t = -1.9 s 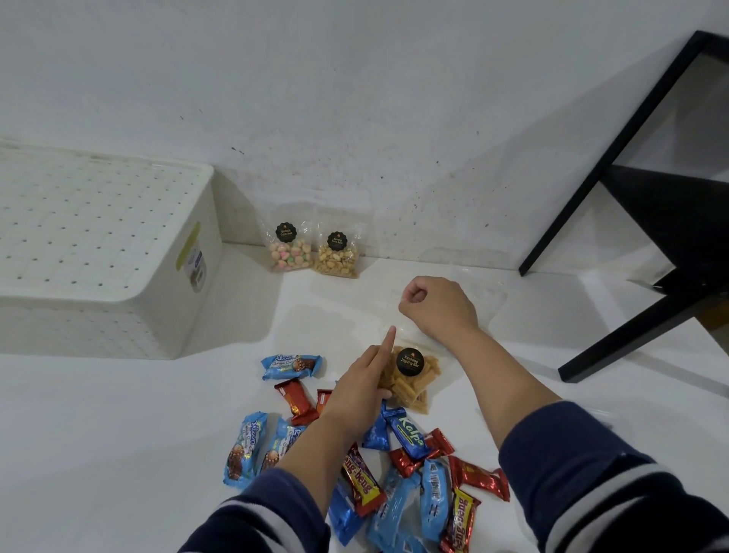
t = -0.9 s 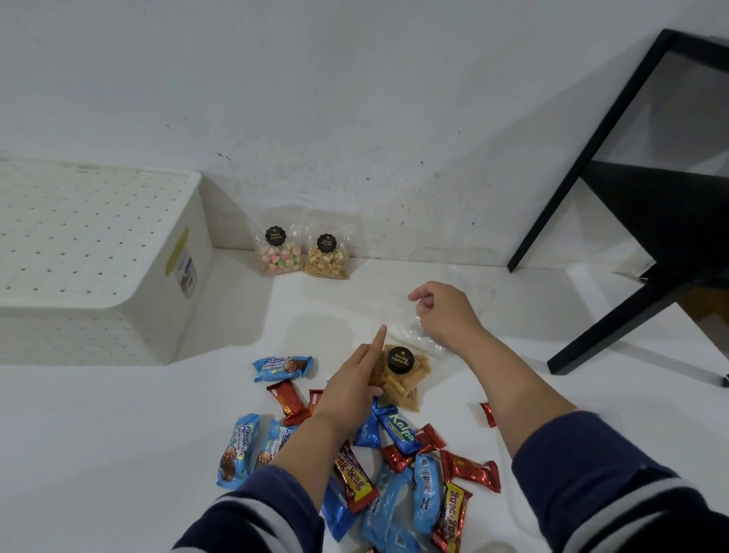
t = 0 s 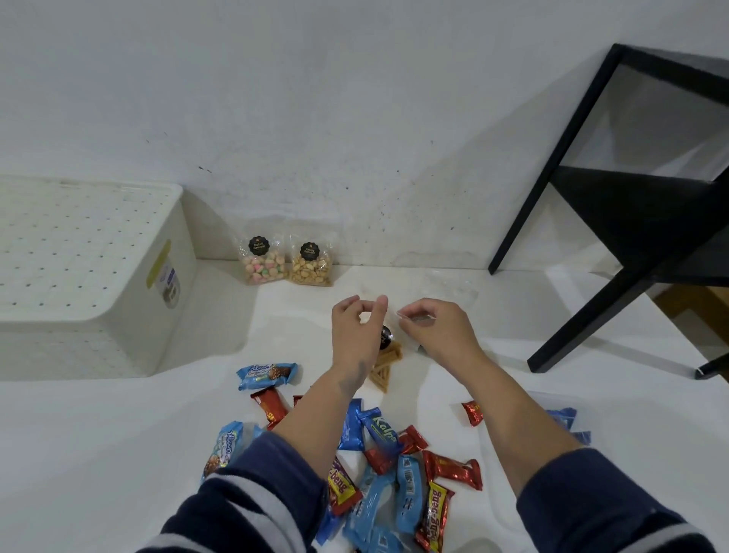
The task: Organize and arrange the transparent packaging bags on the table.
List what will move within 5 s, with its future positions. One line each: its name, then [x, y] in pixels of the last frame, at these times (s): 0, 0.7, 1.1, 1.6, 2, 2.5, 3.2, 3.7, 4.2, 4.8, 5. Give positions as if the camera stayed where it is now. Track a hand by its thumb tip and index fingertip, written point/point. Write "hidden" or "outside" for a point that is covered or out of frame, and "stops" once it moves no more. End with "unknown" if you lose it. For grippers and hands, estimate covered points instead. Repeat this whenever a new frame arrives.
clear bag of orange snack sticks: [385, 356] [384, 366] [376, 349] [361, 290] [361, 269] [356, 274] stops
clear bag of dark snacks: [427, 344] [429, 327] [430, 318] [420, 297] [420, 297] [437, 305] [414, 381] [403, 396] [396, 391] stops
left hand: [385, 297]/[389, 312] [391, 326]/[390, 315] [372, 353]/[362, 305] [346, 296]/[349, 260] [350, 281]/[353, 248] [429, 319]/[411, 285] [374, 390]/[386, 340] [371, 395]/[381, 346] stops
right hand: [399, 318]/[398, 317] [412, 310]/[404, 316] [408, 308]/[430, 295] [366, 299]/[373, 264] [370, 275]/[376, 244] [454, 278]/[463, 268] [453, 342]/[454, 340] [455, 339]/[454, 340] [445, 332]/[441, 330] [431, 325]/[430, 327] [427, 325]/[427, 326]

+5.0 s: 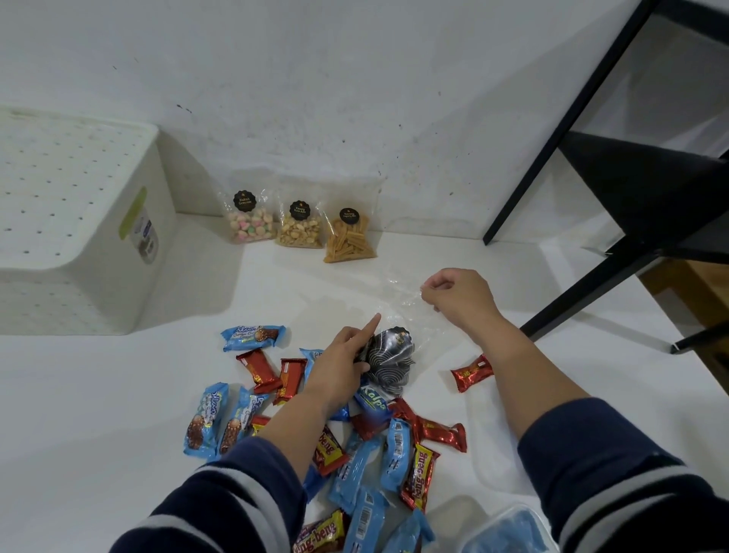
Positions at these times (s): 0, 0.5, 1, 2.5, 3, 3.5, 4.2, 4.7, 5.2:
clear bag of dark snacks: [390, 355] [390, 355] [391, 356] [394, 346] [396, 351] [391, 339] [403, 274] [404, 234] [398, 240]
left hand: [360, 361]/[376, 311] [361, 361]/[377, 312] [363, 362]/[379, 313] [365, 339]/[378, 299] [404, 281]/[404, 294] [391, 281]/[396, 289] [388, 281]/[398, 242] [399, 236]/[396, 205] [351, 298]/[358, 279]
right hand: [422, 291]/[423, 292] [412, 284]/[409, 285] [409, 278]/[405, 281] [434, 290]/[430, 283] [416, 291]/[410, 291] [424, 296]/[427, 295] [413, 280]/[430, 242] [414, 239]/[425, 208] [401, 301]/[400, 283]

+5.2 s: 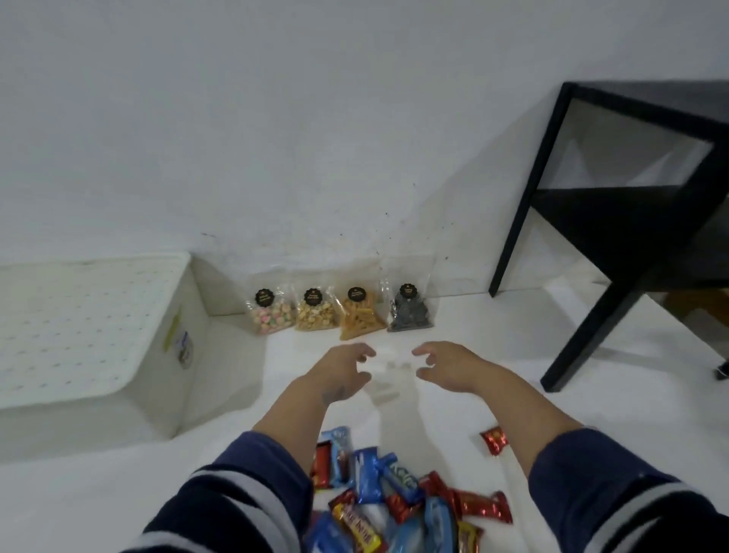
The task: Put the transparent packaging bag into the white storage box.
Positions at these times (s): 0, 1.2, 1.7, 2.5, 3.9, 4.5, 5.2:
white perforated box lid: [68, 325] [68, 325] [63, 328] [29, 326] outside outside outside
left hand: [368, 373]/[373, 354] outside outside outside outside outside [265, 329]/[255, 300]
right hand: [414, 370]/[412, 351] [10, 455]/[63, 395] [95, 333]/[145, 296] [75, 314]/[144, 288] outside outside [306, 324]/[312, 296]

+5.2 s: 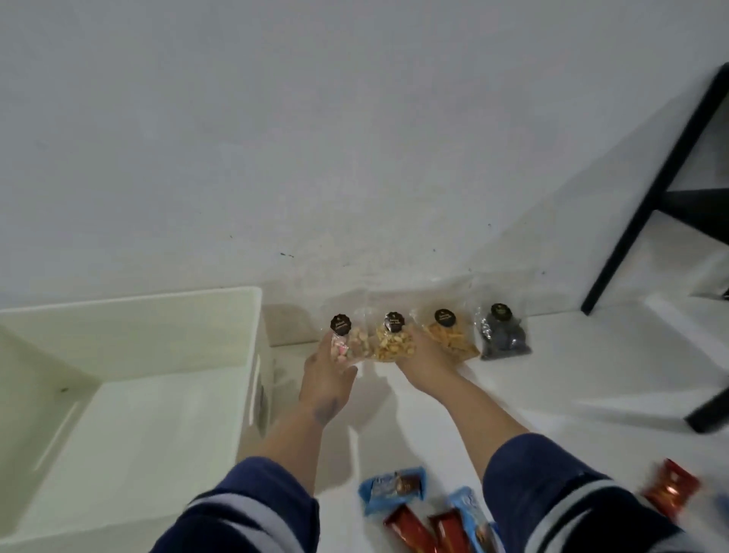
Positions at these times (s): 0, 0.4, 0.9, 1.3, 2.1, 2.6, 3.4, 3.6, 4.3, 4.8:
clear bag of pastel candies: [347, 340] [345, 339] [348, 344] [277, 286] [59, 378] [79, 382] [72, 385] stops
clear bag of beige nuts: [393, 339] [392, 337] [398, 346] [353, 283] [139, 374] [122, 378] stops
left hand: [352, 366]/[333, 330] [341, 346]/[324, 308] [334, 353]/[323, 303] [248, 298]/[233, 224] [13, 387]/outside [44, 388]/[57, 343] [31, 403]/[70, 388] [147, 409]/[186, 378] [445, 355]/[438, 323] [458, 337]/[445, 304]
right hand: [400, 359]/[400, 322] [400, 347]/[404, 308] [397, 355]/[417, 304] [352, 295]/[376, 221] [133, 380]/[155, 316] [123, 387]/[140, 326] [160, 401]/[166, 380] [225, 432]/[237, 408] [540, 371]/[522, 354] [505, 341]/[501, 301]

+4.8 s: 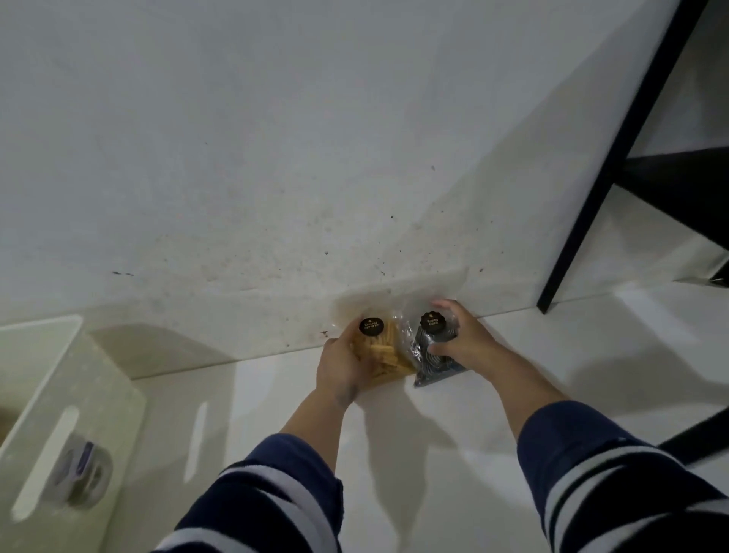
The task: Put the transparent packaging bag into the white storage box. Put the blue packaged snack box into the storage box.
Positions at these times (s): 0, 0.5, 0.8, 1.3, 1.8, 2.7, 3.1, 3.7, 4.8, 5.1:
clear bag of orange snack sticks: [378, 349] [333, 354] [96, 367] outside outside outside stops
clear bag of dark snacks: [434, 345] [402, 354] [218, 370] outside outside outside outside outside stops
left hand: [373, 356]/[360, 314] [322, 371]/[310, 304] [103, 388]/[60, 268] outside outside outside outside unknown
right hand: [430, 357]/[429, 306] [393, 365]/[412, 273] [179, 398]/[225, 226] outside outside outside outside unknown

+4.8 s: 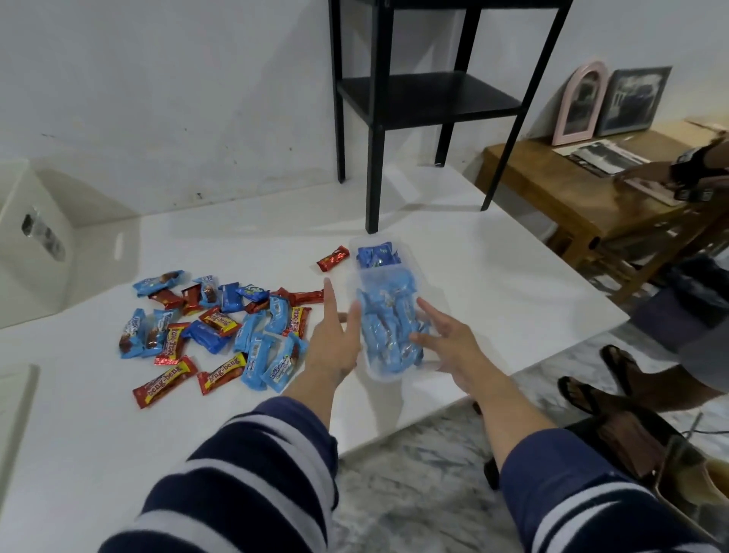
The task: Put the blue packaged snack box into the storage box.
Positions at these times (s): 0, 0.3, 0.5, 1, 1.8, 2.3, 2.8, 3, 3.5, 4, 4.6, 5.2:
clear tub of light blue snacks: [391, 323] [416, 260] [399, 252] [385, 248] [232, 301] outside outside outside outside outside outside outside
clear tub of dark blue snacks: [379, 255] [373, 271] [369, 281] [391, 302] [262, 349] outside outside outside outside hidden hidden hidden
left hand: [360, 298]/[329, 275] [349, 244]/[353, 257] [353, 232]/[359, 252] [369, 242]/[346, 235] [198, 308]/[145, 298] outside outside outside outside outside outside outside
right hand: [407, 337]/[417, 300] [431, 270]/[440, 243] [411, 259]/[419, 239] [394, 261]/[393, 228] [254, 312]/[226, 249] outside outside outside outside outside outside/[6, 178] outside/[14, 185]

